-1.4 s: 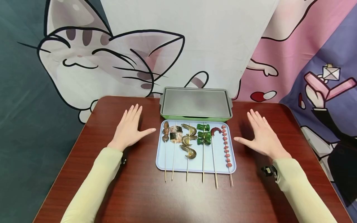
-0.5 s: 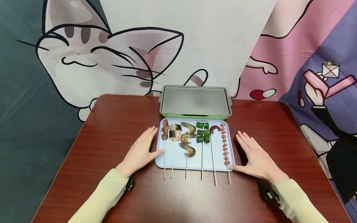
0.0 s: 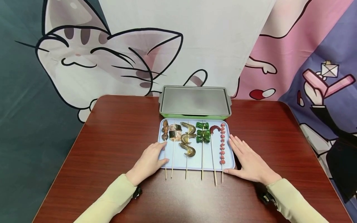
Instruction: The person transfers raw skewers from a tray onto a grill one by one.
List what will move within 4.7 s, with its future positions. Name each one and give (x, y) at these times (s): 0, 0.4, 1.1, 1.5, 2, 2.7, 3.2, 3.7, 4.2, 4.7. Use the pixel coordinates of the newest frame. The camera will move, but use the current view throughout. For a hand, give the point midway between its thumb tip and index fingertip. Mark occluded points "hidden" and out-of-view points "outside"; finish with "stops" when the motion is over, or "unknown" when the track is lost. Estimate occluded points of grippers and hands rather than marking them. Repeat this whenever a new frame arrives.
brown meat skewer: (165, 135) (165, 135) (164, 132) (168, 127) (165, 108) (167, 98) stops
left hand: (166, 151) (162, 151) (160, 153) (160, 150) (161, 129) (166, 112) (164, 112) (160, 106) (169, 119) (172, 145)

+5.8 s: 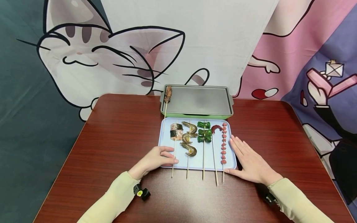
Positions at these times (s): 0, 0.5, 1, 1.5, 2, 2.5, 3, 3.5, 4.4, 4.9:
fish chunk skewer: (176, 134) (176, 134) (176, 135) (177, 133) (184, 132) (186, 123) (185, 101) (180, 93) (177, 97) (178, 98)
left hand: (175, 156) (174, 155) (173, 155) (174, 156) (179, 157) (180, 149) (180, 125) (177, 110) (175, 112) (174, 107)

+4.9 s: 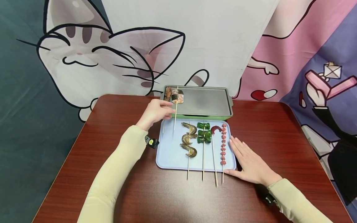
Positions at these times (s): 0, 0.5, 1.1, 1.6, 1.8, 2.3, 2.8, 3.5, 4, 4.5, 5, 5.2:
shrimp skewer: (189, 139) (189, 139) (189, 139) (189, 139) (189, 139) (189, 139) (189, 138) (189, 136) (195, 136) (199, 127) (198, 101) (196, 96)
left hand: (173, 108) (179, 108) (187, 144) (189, 161) (190, 165) (191, 167) (189, 166) (187, 163) (189, 166) (194, 157) (196, 129) (197, 121)

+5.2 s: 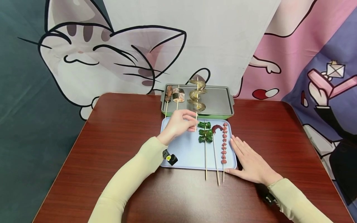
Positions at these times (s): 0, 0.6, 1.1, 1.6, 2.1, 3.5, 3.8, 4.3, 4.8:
left hand: (198, 120) (195, 117) (193, 117) (192, 112) (203, 126) (208, 156) stops

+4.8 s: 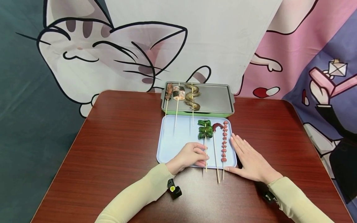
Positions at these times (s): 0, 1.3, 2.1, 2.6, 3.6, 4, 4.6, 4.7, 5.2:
green pepper skewer: (205, 132) (219, 128) (219, 96) (210, 94) (208, 96) stops
left hand: (208, 154) (213, 158) (216, 125) (212, 114) (208, 115) (215, 110) (223, 127) (223, 131) (218, 145)

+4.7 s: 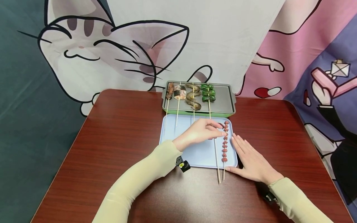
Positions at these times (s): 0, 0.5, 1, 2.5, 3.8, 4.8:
octopus tentacle skewer: (215, 140) (215, 140) (215, 140) (215, 130) (222, 126) (230, 89)
left hand: (224, 131) (219, 145) (215, 153) (217, 159) (218, 159) (227, 123)

